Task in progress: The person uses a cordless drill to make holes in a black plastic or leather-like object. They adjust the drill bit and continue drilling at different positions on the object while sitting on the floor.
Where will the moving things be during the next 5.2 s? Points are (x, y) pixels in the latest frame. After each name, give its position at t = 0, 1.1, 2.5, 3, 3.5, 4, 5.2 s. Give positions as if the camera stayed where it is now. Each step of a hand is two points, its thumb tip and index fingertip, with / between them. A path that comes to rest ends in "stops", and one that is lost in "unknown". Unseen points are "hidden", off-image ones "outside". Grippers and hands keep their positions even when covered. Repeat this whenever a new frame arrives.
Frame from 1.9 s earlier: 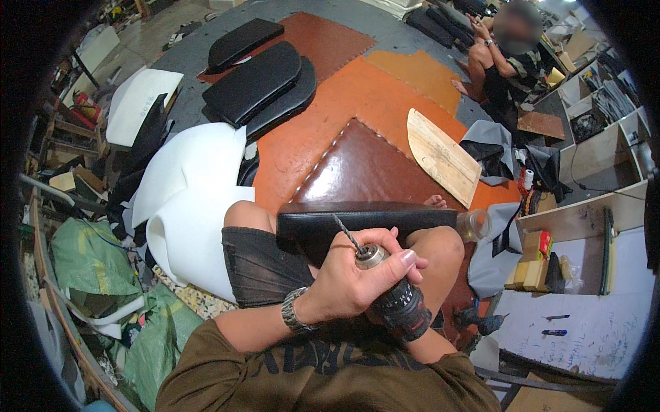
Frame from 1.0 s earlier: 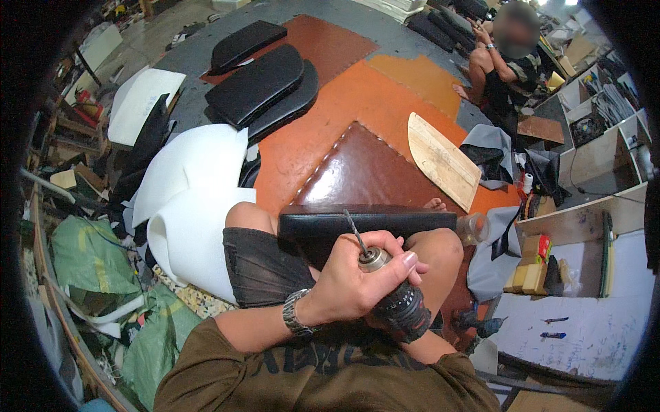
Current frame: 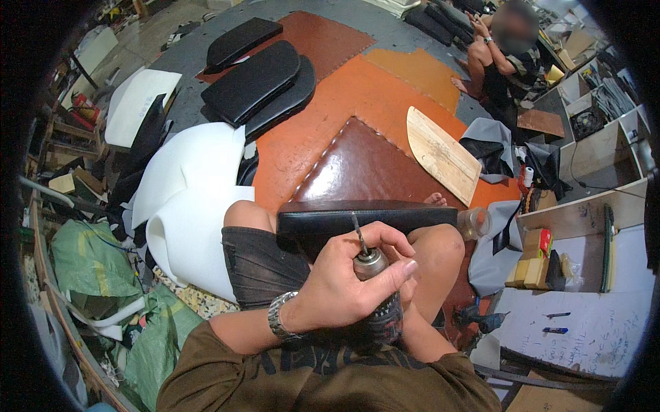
red and black cordless drill: (379, 307) (367, 304) (368, 301) (370, 303) (370, 301) (375, 293) (354, 280)
metal drill bit: (360, 234) (383, 272) (344, 270) (348, 272) (356, 268) (383, 241) (304, 213)
left hand: (412, 269)/(405, 256) (380, 275)/(399, 285) (396, 303)/(391, 298) (401, 304)/(395, 299) (400, 296)/(393, 292) (377, 291)/(380, 241) (320, 231)/(334, 215)
right hand: (379, 270)/(366, 253) (375, 271)/(379, 261) (371, 276)/(374, 264) (370, 273)/(375, 260) (370, 271)/(376, 260) (376, 265)/(390, 252) (347, 266)/(339, 237)

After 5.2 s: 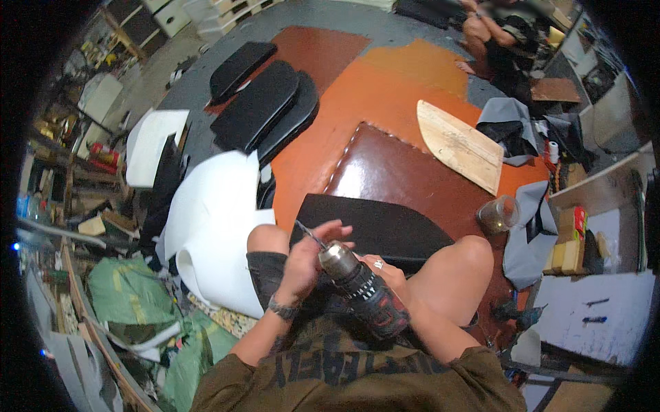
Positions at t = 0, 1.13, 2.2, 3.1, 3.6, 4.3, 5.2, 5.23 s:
red and black cordless drill: (368, 295) (419, 294) (417, 309) (395, 285) (394, 286) (390, 289) (408, 290) (415, 291)
metal drill bit: (311, 234) (359, 246) (366, 246) (354, 218) (342, 222) (339, 223) hidden hidden
left hand: (329, 250)/(343, 231) (386, 275)/(401, 250) (420, 287)/(420, 262) (346, 220)/(388, 221) (347, 221)/(385, 218) (385, 241)/(393, 244) (377, 258)/(375, 240) (350, 251)/(348, 227)
right hand: (361, 281)/(349, 253) (373, 299)/(376, 274) (403, 275)/(394, 265) (380, 272)/(380, 256) (381, 273)/(380, 260) (380, 274)/(379, 259) (411, 256)/(389, 256) (416, 255)/(395, 255)

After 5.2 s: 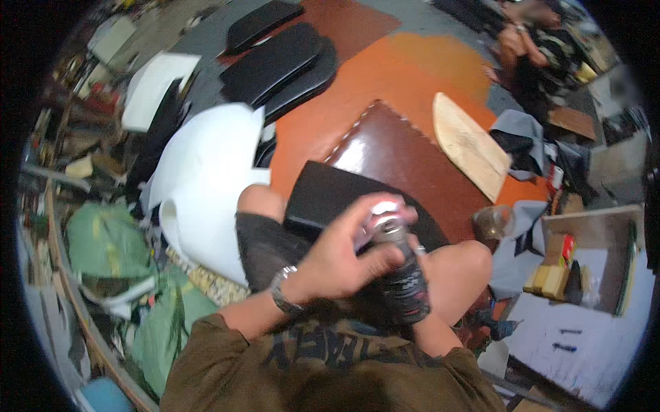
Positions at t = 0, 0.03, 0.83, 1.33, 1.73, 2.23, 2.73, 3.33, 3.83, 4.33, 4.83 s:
red and black cordless drill: (402, 273) (409, 276) (389, 257) (386, 288) (386, 306) (389, 301) (380, 287) (373, 287) (376, 282) (374, 277) (373, 275)
metal drill bit: hidden hidden hidden hidden (232, 198) (326, 245) (328, 220) (324, 217) (326, 215) (328, 214) (336, 212)
left hand: (389, 232)/(387, 213) (361, 219)/(361, 194) (262, 251)/(256, 227) (233, 253)/(237, 244) (232, 211)/(246, 195) (337, 260)/(358, 253) (328, 231)/(348, 226) (311, 214)/(318, 177) (316, 214)/(328, 198) (324, 216)/(335, 205) (353, 245)/(359, 210)
right hand: (412, 239)/(389, 234) (416, 239)/(395, 234) (392, 222)/(379, 231) (381, 257)/(372, 250) (357, 285)/(383, 272) (384, 263)/(387, 258) (382, 259)/(380, 243) (378, 258)/(378, 243) (378, 256)/(378, 241) stops

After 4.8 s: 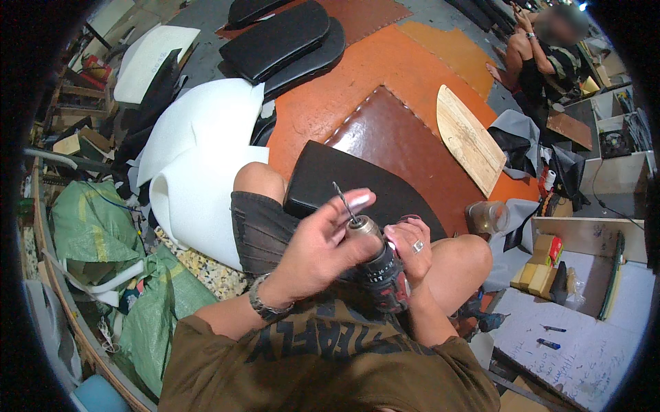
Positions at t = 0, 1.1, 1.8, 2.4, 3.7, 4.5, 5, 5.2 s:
metal drill bit: (344, 202) (347, 208) (354, 205) (353, 200) (349, 190) (354, 186) (342, 189) (346, 183)
left hand: (372, 240)/(373, 203) (401, 246)/(399, 248) (402, 244)/(401, 242) (352, 204)/(382, 203) (395, 220)/(392, 229) (399, 221)/(396, 230) (381, 213)/(380, 221) (387, 218)/(387, 228)
right hand: (383, 245)/(386, 230) (382, 243)/(380, 234) (378, 244)/(376, 237) (371, 247)/(369, 243) (370, 244)/(369, 240) (365, 252)/(366, 238) (378, 243)/(380, 235) (372, 246)/(375, 234)

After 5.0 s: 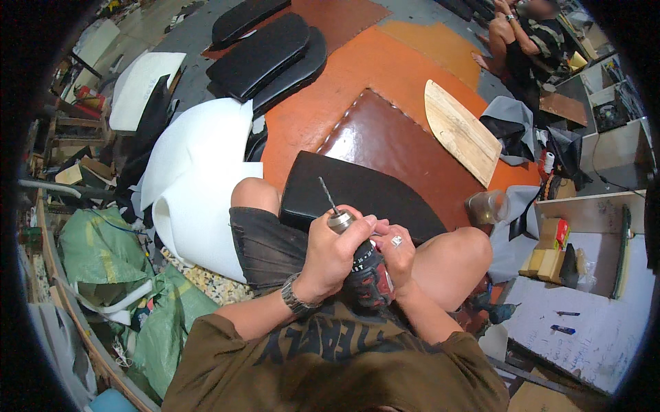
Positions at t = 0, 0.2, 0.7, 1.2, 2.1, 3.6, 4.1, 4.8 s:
red and black cordless drill: (364, 266) (367, 264) (368, 263) (378, 259) (472, 243) (398, 243) (378, 247) (371, 237)
black padded leather panel: (359, 197) (359, 197) (359, 197) (359, 197) (402, 182) (371, 141) (356, 145) (361, 150)
metal drill bit: (328, 196) (331, 189) (331, 190) (343, 184) (479, 161) (355, 185) (339, 195) (336, 185)
left hand: (366, 215)/(367, 223) (371, 219)/(374, 229) (377, 224)/(376, 230) (397, 240)/(392, 232) (340, 184)/(341, 155) (334, 166)/(329, 129) (314, 160)/(305, 143) (291, 162)/(315, 161)
right hand: (371, 245)/(371, 237) (365, 248)/(367, 236) (372, 244)/(372, 235) (367, 248)/(370, 239) (440, 234)/(434, 235) (372, 259)/(375, 249) (353, 260)/(355, 250) (342, 241)/(345, 222)

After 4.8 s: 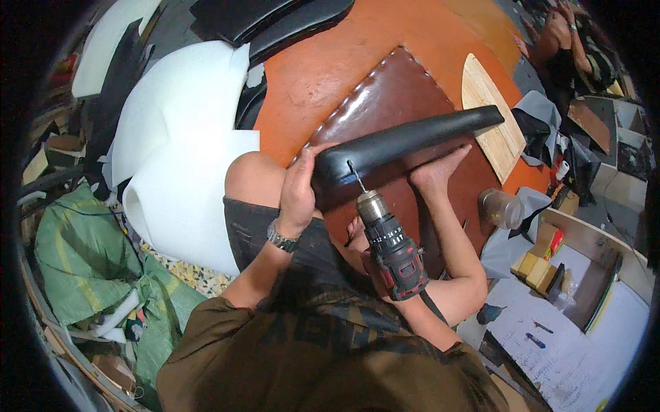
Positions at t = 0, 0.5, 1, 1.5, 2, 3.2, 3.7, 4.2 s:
red and black cordless drill: (392, 250) (390, 255) (386, 256) (389, 259) (384, 258) (507, 141) (504, 134) (518, 204)
black padded leather panel: (402, 147) (403, 156) (404, 154) (405, 152) (390, 140) (382, 134) (382, 138) (383, 133)
metal drill bit: (357, 177) (358, 185) (354, 185) (357, 190) (342, 192) (477, 122) (475, 120) (520, 149)
left hand: (304, 150)/(335, 147) (315, 161)/(334, 164) unknown
right hand: (358, 249)/(363, 227) (358, 248)/(368, 235) (356, 248)/(364, 229) (362, 263)/(366, 243) (364, 271)/(363, 256) (495, 142)/(497, 147) (493, 136)/(496, 142) (488, 197)/(487, 191)

